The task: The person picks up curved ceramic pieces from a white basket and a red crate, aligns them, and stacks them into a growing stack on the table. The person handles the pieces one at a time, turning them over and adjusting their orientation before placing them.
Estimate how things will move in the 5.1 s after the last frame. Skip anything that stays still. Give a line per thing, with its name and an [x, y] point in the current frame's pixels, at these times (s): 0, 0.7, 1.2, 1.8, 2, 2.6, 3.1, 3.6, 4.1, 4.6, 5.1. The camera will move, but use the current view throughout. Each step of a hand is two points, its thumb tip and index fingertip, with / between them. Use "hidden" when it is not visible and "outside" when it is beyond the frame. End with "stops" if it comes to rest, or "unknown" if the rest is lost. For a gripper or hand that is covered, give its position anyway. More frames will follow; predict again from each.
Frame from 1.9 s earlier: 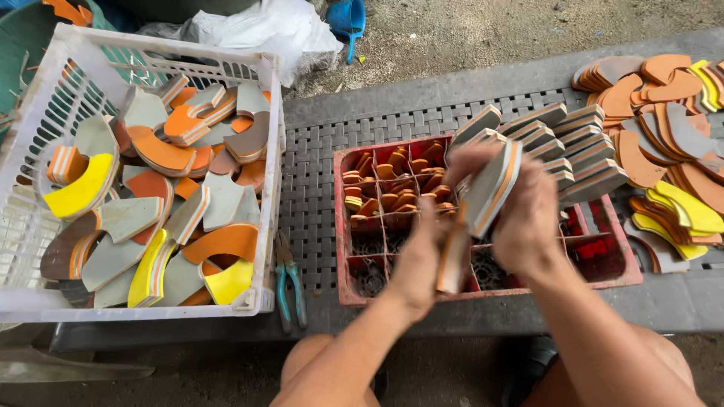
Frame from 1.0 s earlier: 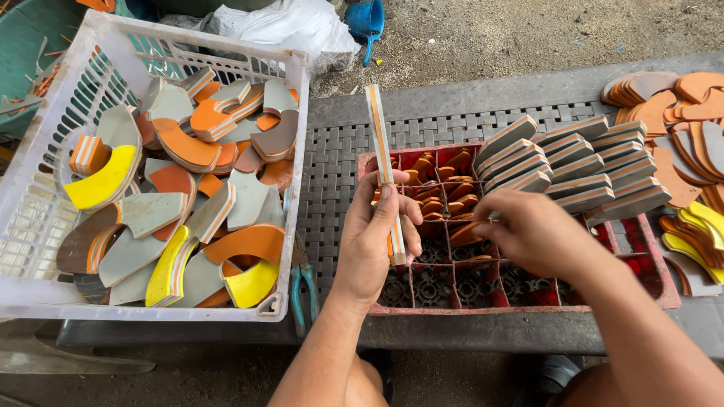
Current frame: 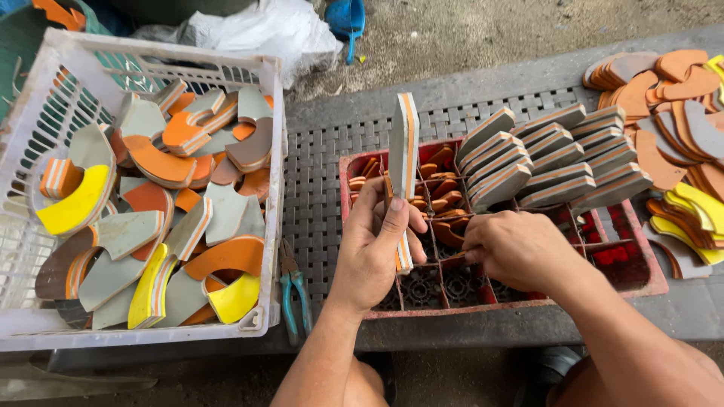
grey layered knife-shaped piece: [403, 181] [422, 208] [439, 205] [457, 202] [447, 200] [449, 201] [450, 201] [456, 197] [483, 210] [474, 209] [472, 210]
curved orange-brown piece: [456, 260] [471, 228] [472, 242] [465, 245] [464, 243] [464, 246] [464, 245] [468, 242] [489, 252] [484, 252] [485, 258]
left hand: [397, 199]/[412, 189] [424, 213]/[450, 221] [420, 218]/[448, 206] [447, 216]/[459, 198] [442, 214]/[460, 200] [446, 217]/[461, 204] [447, 217]/[461, 202] [458, 215]/[469, 189] [484, 264]/[471, 190] [474, 263]/[467, 196] [478, 258]/[478, 199]
right hand: [476, 257]/[471, 253] [498, 234]/[485, 191] [477, 245]/[468, 204] [468, 234]/[460, 205] [468, 235]/[458, 208] [469, 234]/[457, 209] [470, 231]/[457, 208] [473, 228]/[463, 206] [485, 230]/[473, 221] [478, 235]/[471, 219] [477, 231]/[467, 221]

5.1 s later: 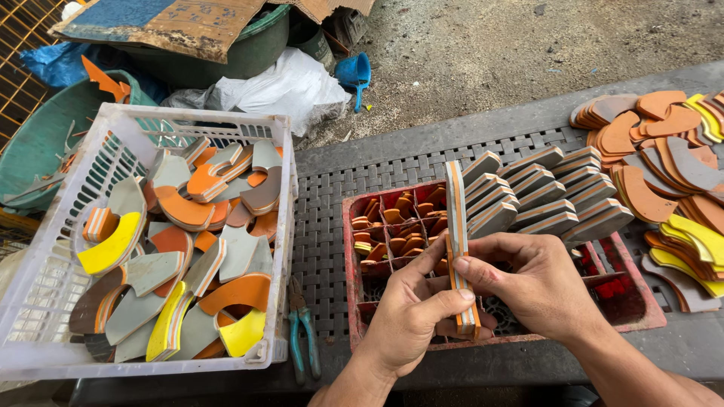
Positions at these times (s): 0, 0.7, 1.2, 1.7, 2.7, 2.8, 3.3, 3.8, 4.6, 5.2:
grey layered knife-shaped piece: [459, 245] [452, 245] [446, 246] [448, 249] [463, 229] [468, 225] [510, 229] [513, 228] [488, 314] [538, 306]
curved orange-brown piece: [472, 292] [466, 291] [459, 287] [460, 290] [464, 270] [469, 269] [507, 275] [509, 275] [490, 332] [524, 323]
left hand: [463, 292]/[465, 235] [457, 289]/[450, 234] [451, 296]/[459, 232] [454, 298]/[454, 228] [480, 289]/[476, 269] [481, 290]/[466, 256] [515, 322]/[490, 260] [515, 322]/[496, 263] [481, 280]/[506, 315] [533, 371]/[512, 305]
right hand: [465, 266]/[458, 255] [460, 267]/[457, 239] [463, 266]/[457, 237] [458, 266]/[455, 239] [468, 250]/[469, 248] [469, 245]/[473, 244] [543, 209]/[525, 226] [552, 211]/[531, 232] [490, 276]/[501, 294] [578, 303]/[544, 282]

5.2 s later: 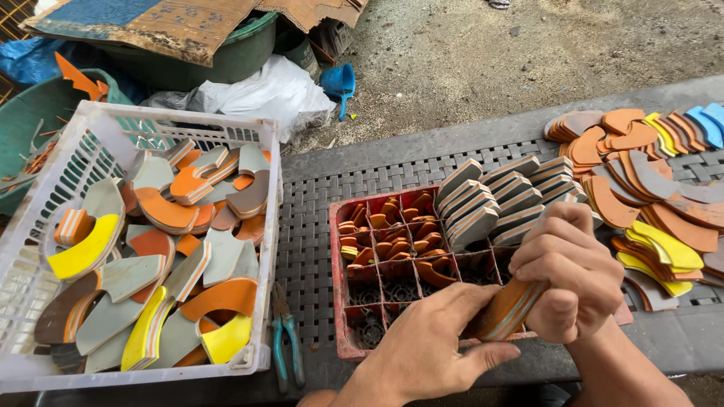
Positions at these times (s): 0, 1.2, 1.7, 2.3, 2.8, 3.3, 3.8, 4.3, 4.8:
grey layered knife-shaped piece: [523, 296] [449, 247] [432, 257] [430, 264] [443, 232] stops
curved orange-brown piece: [509, 313] [463, 261] [447, 267] [446, 272] [454, 279] stops
left hand: [517, 359]/[496, 298] [460, 298]/[465, 271] [451, 295]/[461, 280] [453, 303]/[462, 294] [434, 274]/[460, 271] [433, 274]/[454, 276] [432, 273]/[448, 273] stops
right hand: [561, 288]/[527, 274] [458, 279]/[443, 254] [444, 279]/[437, 245] [444, 279]/[438, 247] [453, 248]/[463, 256] [453, 250]/[464, 259] stops

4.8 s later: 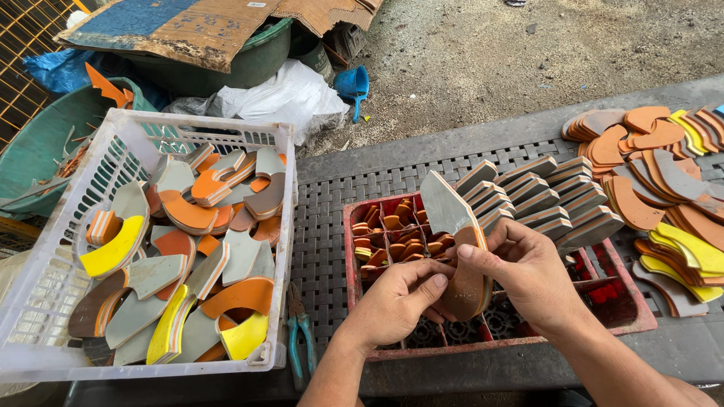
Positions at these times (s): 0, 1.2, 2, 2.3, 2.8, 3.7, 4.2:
grey layered knife-shaped piece: [460, 232] [540, 212] [503, 236] [502, 235] [501, 237] [500, 236] [532, 219]
curved orange-brown piece: [467, 278] [522, 265] [518, 276] [514, 277] [513, 280] [512, 281] [517, 271]
left hand: [443, 276]/[459, 278] [536, 309]/[478, 257] [530, 337]/[478, 303] [529, 340]/[473, 312] [527, 344]/[472, 313] [527, 345]/[471, 317] [526, 314]/[470, 262]
right hand: [471, 250]/[482, 258] [552, 222]/[554, 229] [529, 210]/[514, 224] [527, 210]/[510, 228] [524, 212]/[510, 232] [522, 214]/[506, 232] [552, 226]/[556, 217]

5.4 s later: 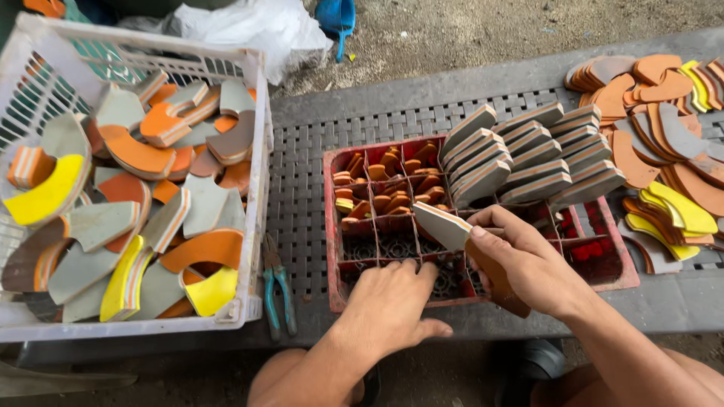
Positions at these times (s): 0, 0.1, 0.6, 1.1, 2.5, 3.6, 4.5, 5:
grey layered knife-shaped piece: [466, 240] [462, 248] [445, 258] [442, 258] [434, 265] [710, 218] [653, 216] [648, 207]
curved orange-brown piece: [498, 277] [496, 282] [475, 275] [471, 274] hidden [708, 251] [662, 231] [654, 224]
left hand: [445, 337]/[420, 281] [446, 328]/[418, 285] [459, 313]/[426, 295] [461, 312]/[429, 293] [461, 313]/[429, 305] [462, 311]/[431, 296] stops
right hand: [477, 228]/[466, 236] [475, 237]/[462, 245] [453, 251]/[458, 261] [449, 247]/[460, 264] [449, 267]/[444, 255] outside/[718, 206] [680, 195]/[659, 204] [670, 198]/[655, 210]

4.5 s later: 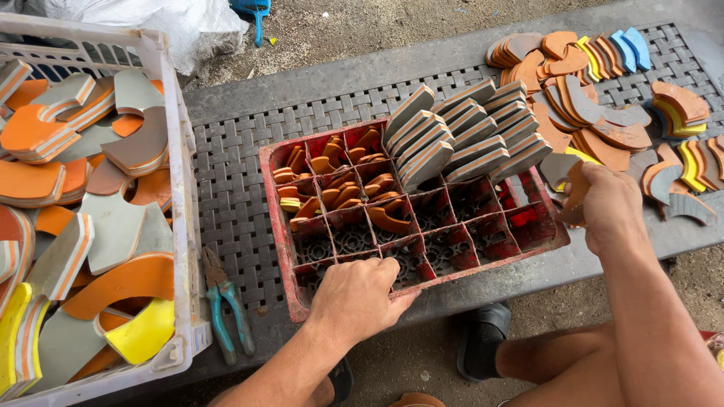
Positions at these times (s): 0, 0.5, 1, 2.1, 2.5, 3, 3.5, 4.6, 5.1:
grey layered knife-shaped piece: [569, 179] [566, 172] [560, 171] [566, 171] [604, 159] [445, 221] [363, 221] [366, 207] [364, 202]
curved orange piece: hidden hidden hidden hidden hidden hidden hidden [465, 209] [409, 236]
left hand: [415, 296]/[383, 287] [413, 297]/[382, 288] [411, 297]/[385, 285] [410, 298]/[378, 288] [412, 295]/[380, 287] [500, 288]/[478, 258] [399, 246]/[404, 228] [377, 232]/[394, 212] [370, 230]/[386, 213]
right hand: [589, 158]/[572, 167] [584, 162]/[571, 174] [576, 166]/[568, 174] [581, 172]/[562, 178] [651, 157]/[615, 165] [499, 228]/[460, 209] [504, 178]/[503, 167] [460, 228]/[452, 182] [402, 238]/[402, 211]

